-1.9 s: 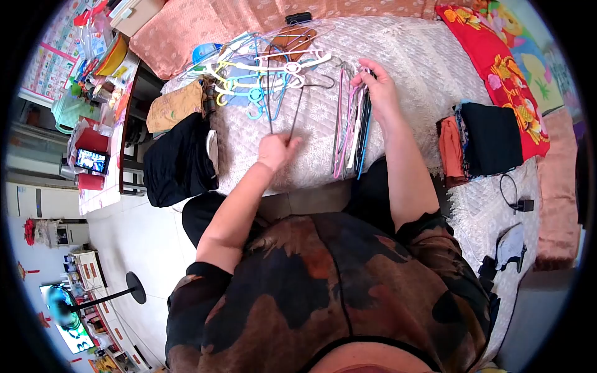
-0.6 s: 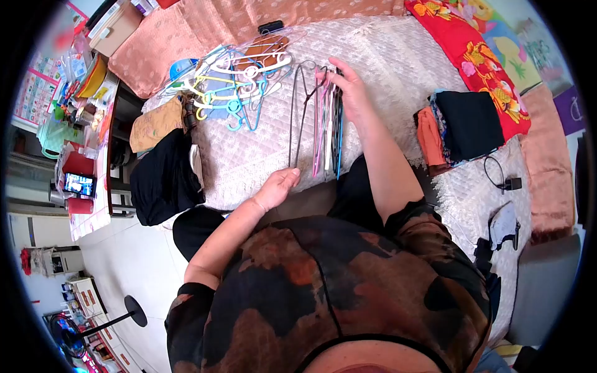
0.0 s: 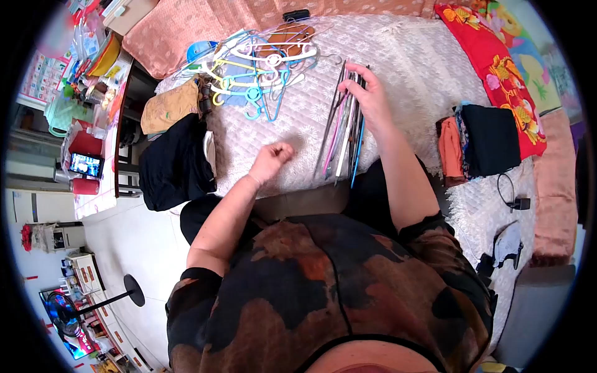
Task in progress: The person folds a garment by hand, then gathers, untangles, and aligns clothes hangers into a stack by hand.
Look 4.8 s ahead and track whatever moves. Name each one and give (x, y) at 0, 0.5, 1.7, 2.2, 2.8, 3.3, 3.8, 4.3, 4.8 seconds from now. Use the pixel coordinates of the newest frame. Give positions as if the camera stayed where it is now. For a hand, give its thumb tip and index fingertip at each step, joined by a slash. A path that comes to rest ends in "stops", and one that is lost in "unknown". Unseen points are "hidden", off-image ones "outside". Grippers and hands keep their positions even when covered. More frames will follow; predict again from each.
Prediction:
bunch of assorted clothes hangers: (347, 129) (351, 121) (339, 136) (330, 146) (323, 144) (323, 145) (320, 141) (321, 141) (325, 144)
dark wire hanger: (330, 119) (332, 112) (320, 135) (314, 151) (306, 147) (307, 150) (304, 142) (304, 139) hidden
white plastic hanger: (273, 58) (282, 49) (238, 171) (334, 120) (313, 103) (314, 111) (281, 132) (278, 135) (300, 136)
left hand: (291, 150)/(293, 154) (281, 79)/(276, 73) (238, 133)/(239, 127) (309, 110)/(311, 89) (311, 140)/(295, 122) (305, 137)/(302, 137) (293, 150)/(287, 148) (294, 167)/(285, 150) (309, 171)/(309, 153)
right hand: (345, 83)/(344, 68) (345, 81)/(341, 69) (334, 86)/(329, 74) (317, 99)/(314, 83) (306, 97)/(310, 79) (311, 96)/(313, 79) (318, 95)/(320, 81) (322, 94)/(324, 81) (317, 102)/(319, 81)

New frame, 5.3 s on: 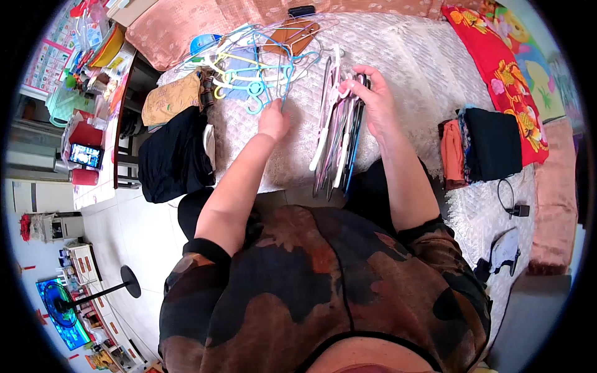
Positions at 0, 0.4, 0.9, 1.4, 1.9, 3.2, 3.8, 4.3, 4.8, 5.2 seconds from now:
bunch of assorted clothes hangers: (341, 129) (343, 122) (351, 126) (354, 122) (354, 124) (360, 131) (365, 136) (365, 134) (362, 134) (358, 131)
white plastic hanger: (330, 104) (332, 106) (344, 107) (348, 105) (348, 104) hidden hidden hidden hidden hidden
blue wire hanger: (276, 69) (272, 77) (273, 102) (279, 84) (253, 70) hidden hidden (277, 163) (301, 132) (308, 123)
left hand: (288, 112)/(280, 101) (282, 126)/(275, 124) (285, 156)/(275, 157) (289, 127)/(283, 123) (273, 102)/(266, 104) (282, 97)/(272, 88) (216, 86)/(214, 79) (183, 116)/(190, 110) (248, 88)/(248, 86) (271, 76)/(273, 73)
right hand: (350, 83)/(354, 72) (342, 79)/(344, 65) (367, 81)/(369, 69) (367, 82)/(370, 71) (366, 81)/(369, 70) (358, 81)/(361, 68) (353, 84)/(359, 68) (354, 88)/(354, 65) (352, 84)/(350, 65) (359, 81)/(350, 69)

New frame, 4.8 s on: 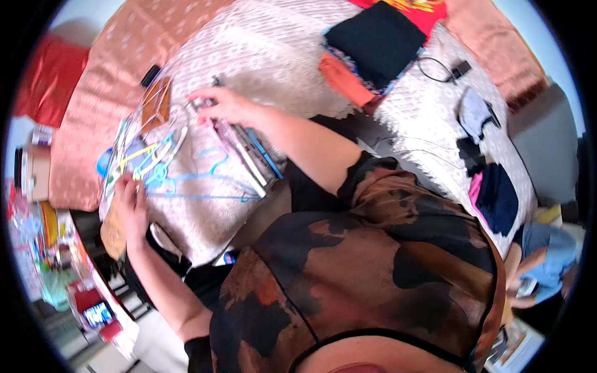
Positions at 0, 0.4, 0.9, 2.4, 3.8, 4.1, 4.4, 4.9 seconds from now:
bunch of assorted clothes hangers: (243, 145) (236, 147) (236, 157) (244, 134) stops
blue wire hanger: (201, 184) (205, 169) (213, 166) (227, 139) stops
silver metal hanger: (137, 152) (137, 152) (137, 152) (137, 152) (151, 189) (156, 195) (154, 191) (158, 183)
left hand: (139, 188)/(139, 186) (153, 159)/(152, 155) (162, 151)/(163, 151) (147, 207)/(145, 207) (148, 222)/(155, 222) (173, 215)/(167, 215) (160, 193)/(155, 203) (168, 166)/(160, 178)
right hand: (200, 116)/(189, 102) (201, 110)/(191, 106) (203, 125)/(189, 119) (215, 90)/(211, 86) stops

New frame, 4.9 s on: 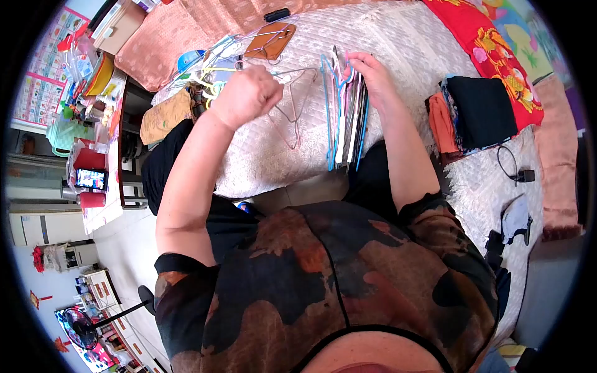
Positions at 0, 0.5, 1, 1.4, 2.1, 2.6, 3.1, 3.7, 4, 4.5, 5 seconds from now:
bunch of assorted clothes hangers: (347, 110) (346, 111) (347, 109) (344, 113) (337, 114) (341, 113) (339, 112) (341, 112) (345, 113) (348, 112) (331, 115)
blue wire hanger: (332, 108) (332, 109) (331, 109) (328, 111) (323, 112) (325, 111) (324, 112) (325, 112) (329, 112) (335, 111) (315, 114)
silver metal hanger: (287, 93) (287, 120) (258, 134) (218, 124) (209, 151) (211, 156) (186, 178) (204, 136) (272, 118) (252, 76) (235, 81)
pink wire hanger: (283, 112) (280, 131) (276, 143) (298, 121) (290, 124) (289, 128) (287, 127) stops
left hand: (282, 90)/(269, 94) (272, 134)/(262, 140) (182, 104)/(181, 119) (130, 142)/(133, 158) (144, 176)/(152, 189) (132, 180)/(139, 200) (155, 234)/(155, 263) (129, 153)/(138, 174) (202, 132)/(203, 144) (181, 122)/(188, 124) (165, 81)/(168, 97)
right hand: (352, 60)/(347, 57) (352, 61)/(349, 58) (353, 61)/(350, 57) (336, 67)/(332, 61) (330, 63)/(327, 60) (333, 63)/(330, 60) (333, 63)/(330, 61) (337, 65)/(332, 58) (347, 68)/(342, 57) (349, 67)/(342, 56) (327, 78)/(316, 63)

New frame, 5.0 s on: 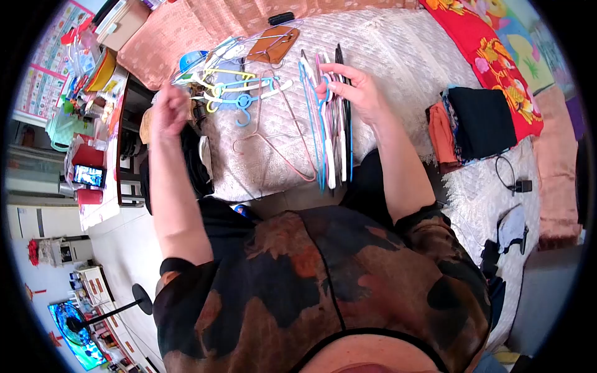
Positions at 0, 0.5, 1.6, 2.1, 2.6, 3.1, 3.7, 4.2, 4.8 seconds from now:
bunch of assorted clothes hangers: (332, 123) (337, 128) (342, 124) (348, 121) (348, 120) (329, 135) (326, 124) (322, 121) (324, 119)
blue wire hanger: (316, 121) (324, 126) (330, 121) (335, 119) (337, 120) hidden hidden hidden hidden
silver metal hanger: (238, 84) (262, 136) (323, 120) (329, 117) (332, 114) hidden hidden hidden hidden
pink wire hanger: (282, 132) (282, 132) (281, 131) (278, 129) (246, 118) (311, 136) (309, 133) stops
left hand: (167, 81)/(170, 98) (195, 79)/(203, 89) (271, 144)/(263, 149) (266, 125)/(263, 112) (236, 105)/(243, 98) (303, 103)/(309, 96) (318, 102)/(306, 94) (332, 126)/(302, 99) (336, 123)/(302, 95)
right hand: (330, 85)/(319, 70) (340, 82)/(329, 68) (338, 83)/(334, 69) (339, 76)/(335, 66) (344, 72)/(341, 58) (324, 87)/(317, 74) (321, 80)/(321, 63) (311, 75)/(304, 58) (312, 89)/(307, 57)

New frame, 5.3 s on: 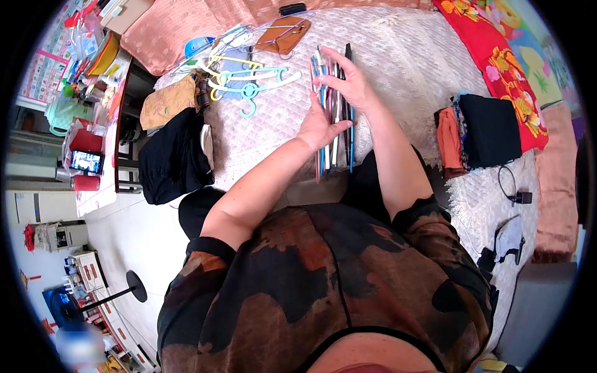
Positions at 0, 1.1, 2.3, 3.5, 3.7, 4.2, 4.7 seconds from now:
pink wire hanger: (316, 126) (316, 122) (323, 127) (318, 139) (313, 133) hidden hidden
blue and white plastic hanger: (249, 90) (257, 103) (248, 120) (312, 110) (316, 97) (317, 90) (313, 99)
yellow and white plastic hanger: (226, 75) (226, 75) (226, 75) (226, 75) (226, 75) (227, 72) (236, 82)
left hand: (350, 126)/(310, 90) (242, 93)/(238, 92) (244, 90)/(254, 82) (310, 89)/(307, 62) (301, 89)/(296, 71) (273, 77)/(258, 72) (263, 111)/(261, 110)
right hand: (323, 77)/(321, 51) (330, 74)/(327, 55) (333, 75)/(327, 58) (319, 79)/(320, 56) (334, 67)/(335, 49) (326, 74)/(326, 58) (324, 74)/(323, 56)

